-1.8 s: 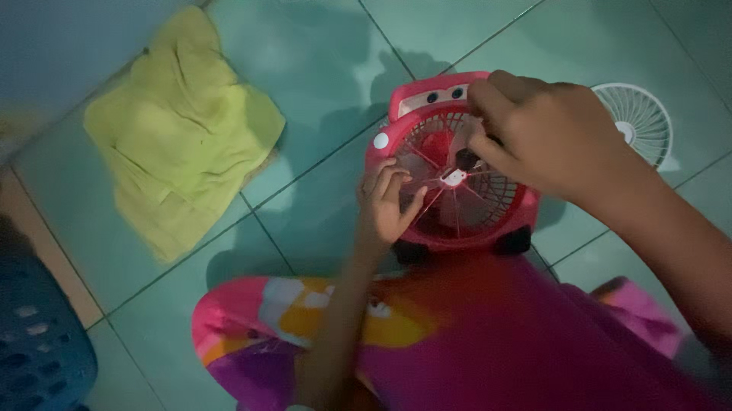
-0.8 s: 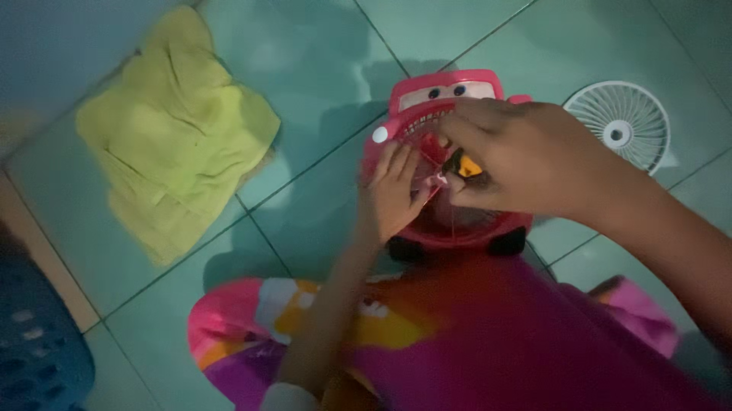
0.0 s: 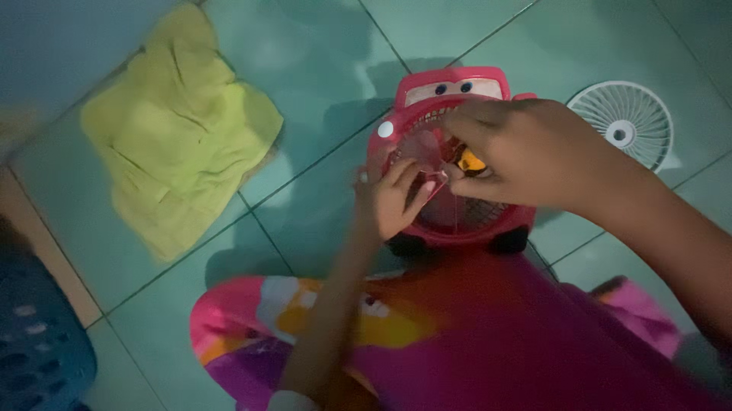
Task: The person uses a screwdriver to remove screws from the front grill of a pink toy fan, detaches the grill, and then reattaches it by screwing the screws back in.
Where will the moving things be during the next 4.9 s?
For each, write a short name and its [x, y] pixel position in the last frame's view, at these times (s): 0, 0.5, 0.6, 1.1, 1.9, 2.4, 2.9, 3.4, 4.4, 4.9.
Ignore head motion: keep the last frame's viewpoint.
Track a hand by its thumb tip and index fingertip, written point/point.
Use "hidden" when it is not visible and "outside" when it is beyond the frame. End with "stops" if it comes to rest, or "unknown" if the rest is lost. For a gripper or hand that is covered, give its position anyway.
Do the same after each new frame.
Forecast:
left hand: [429, 190]/[416, 167] [431, 186]/[411, 160] [431, 188]/[413, 159] [437, 190]/[421, 154] [431, 194]/[421, 161] [430, 187]/[408, 155] [430, 194]/[431, 167] [417, 178]/[405, 163] [383, 180]/[375, 142] [445, 195]/[429, 151]
right hand: [448, 179]/[455, 132] [452, 179]/[463, 138] [450, 178]/[462, 138] [448, 176]/[463, 137] [462, 162]/[488, 129] [465, 148]/[476, 97] [455, 152]/[470, 97] [468, 141]/[481, 101] [472, 159]/[477, 139] [497, 176]/[465, 159]

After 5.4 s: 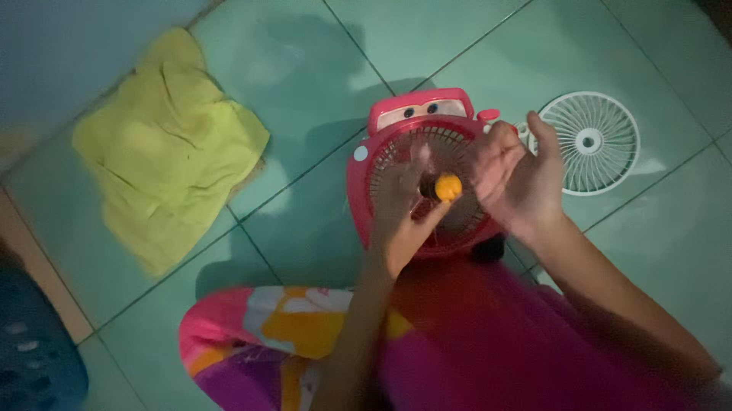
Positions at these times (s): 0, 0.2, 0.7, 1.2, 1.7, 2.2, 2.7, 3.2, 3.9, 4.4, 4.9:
black and yellow screwdriver: [438, 186] [428, 172] [444, 174] [457, 179] [455, 171] [442, 179] [432, 169] [448, 165] [443, 173] [442, 168] [424, 180]
left hand: [451, 202]/[430, 164] [449, 180]/[434, 145] [460, 194]/[456, 157] [411, 200]/[360, 159] [376, 204]/[364, 178] [371, 200]/[339, 182] [369, 199]/[343, 178] [372, 202]/[347, 177] [368, 194]/[348, 176] [372, 196]/[348, 176] [369, 194]/[355, 172]
right hand: [532, 114]/[500, 146] [555, 111]/[531, 166] [461, 185]/[472, 150] [443, 182]/[468, 162] [464, 169]/[457, 151] [446, 194]/[441, 136] [422, 165]/[424, 158] [439, 165]/[464, 132] [439, 178]/[455, 144] [437, 191]/[440, 144] [412, 194]/[417, 149]

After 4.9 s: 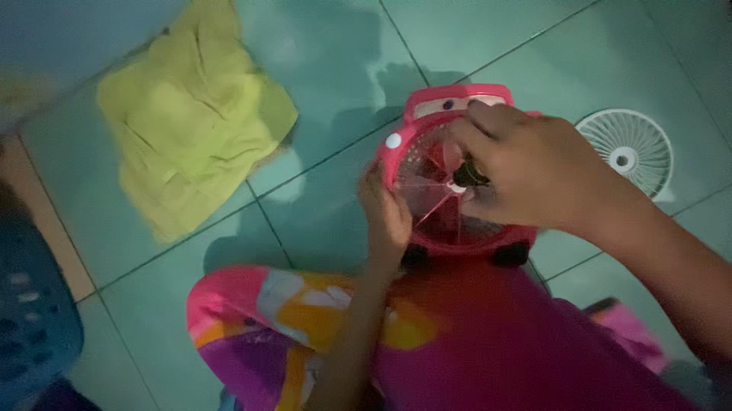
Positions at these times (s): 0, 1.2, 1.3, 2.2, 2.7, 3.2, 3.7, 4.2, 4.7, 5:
black and yellow screwdriver: [470, 174] [488, 173] [492, 168] [492, 172] [480, 180] [493, 188] [493, 185] [474, 178] [495, 183] [497, 184]
right hand: [456, 186]/[465, 141] [495, 162]/[514, 126] [488, 171]/[507, 127] [501, 164]/[527, 143] [495, 209]/[494, 168] [500, 198]/[499, 180] [527, 186]/[514, 178] [481, 198]/[493, 160] [506, 187]/[503, 184] [499, 196]/[506, 164]

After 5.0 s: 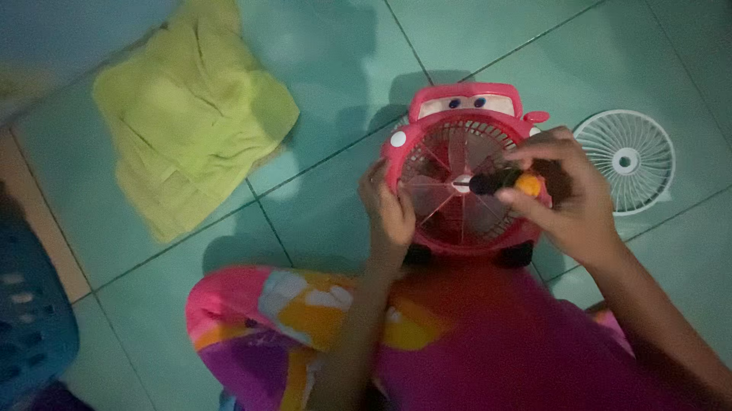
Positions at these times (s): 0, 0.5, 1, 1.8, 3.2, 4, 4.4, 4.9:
black and yellow screwdriver: [502, 184] [499, 179] [499, 179] [498, 172] [490, 177] [483, 172] [487, 166] [493, 156]
right hand: [505, 196]/[512, 164] [512, 177]/[503, 175] [501, 194]/[507, 166] [520, 178]/[509, 153] [491, 177]/[493, 167] [477, 164]/[510, 149] [478, 173]/[495, 137] [497, 153]/[523, 117]

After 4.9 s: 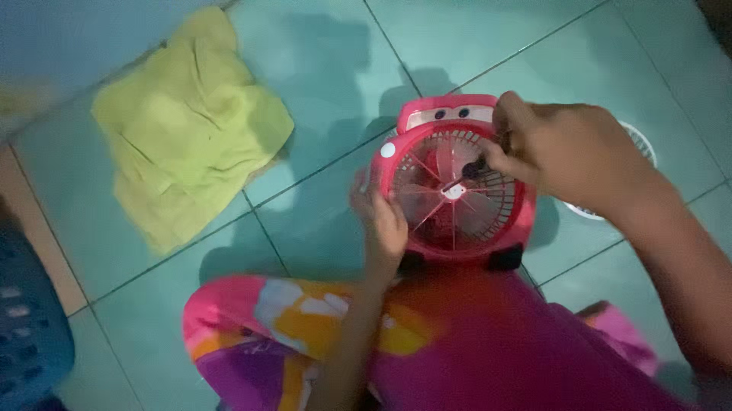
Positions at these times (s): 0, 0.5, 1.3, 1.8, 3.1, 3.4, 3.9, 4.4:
black and yellow screwdriver: [484, 163] [490, 175] [488, 156] [486, 163] [480, 179] [483, 176] [488, 180] [486, 183]
pink car-shaped toy fan: [453, 182] [453, 185] [468, 166] [474, 175] [455, 189] stops
left hand: [392, 196]/[377, 170] [393, 197]/[382, 174] [440, 204]/[436, 167] [459, 196]/[451, 164] [451, 208]/[443, 195] [454, 208]/[447, 197] stops
right hand: [487, 160]/[511, 126] [495, 160]/[511, 139] [498, 167]/[488, 129] [473, 155]/[480, 124] [460, 186]/[467, 157] [476, 181]/[483, 138] [473, 173]/[492, 138] [477, 194]/[485, 145]

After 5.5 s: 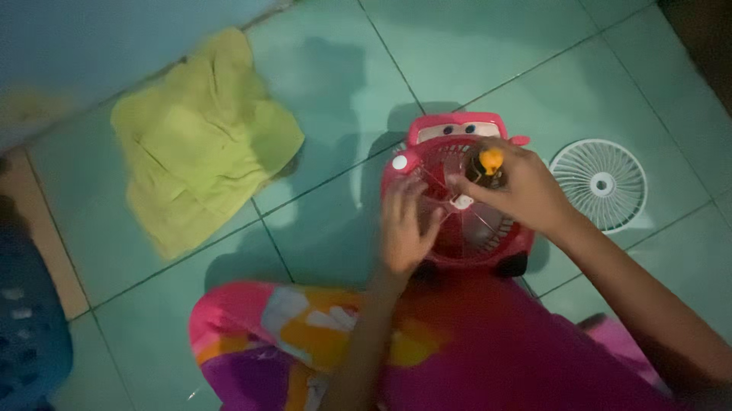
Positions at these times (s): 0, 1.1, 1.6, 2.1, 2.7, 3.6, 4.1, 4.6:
black and yellow screwdriver: [483, 171] [470, 199] [454, 211] [456, 206] [457, 209] [458, 209] [450, 207] [462, 210]
left hand: [437, 208]/[415, 181] [402, 203]/[391, 178] [400, 203]/[392, 179] [401, 203]/[391, 177] [401, 201]/[392, 178] [398, 200]/[385, 184] [398, 200]/[383, 182] [398, 199]/[381, 179]
right hand: [456, 184]/[472, 165] [470, 210]/[466, 186] [473, 207]/[476, 205] [466, 211]/[468, 203] [471, 210]/[460, 198] [466, 222]/[457, 197] [463, 213]/[436, 193] [458, 220]/[453, 189]

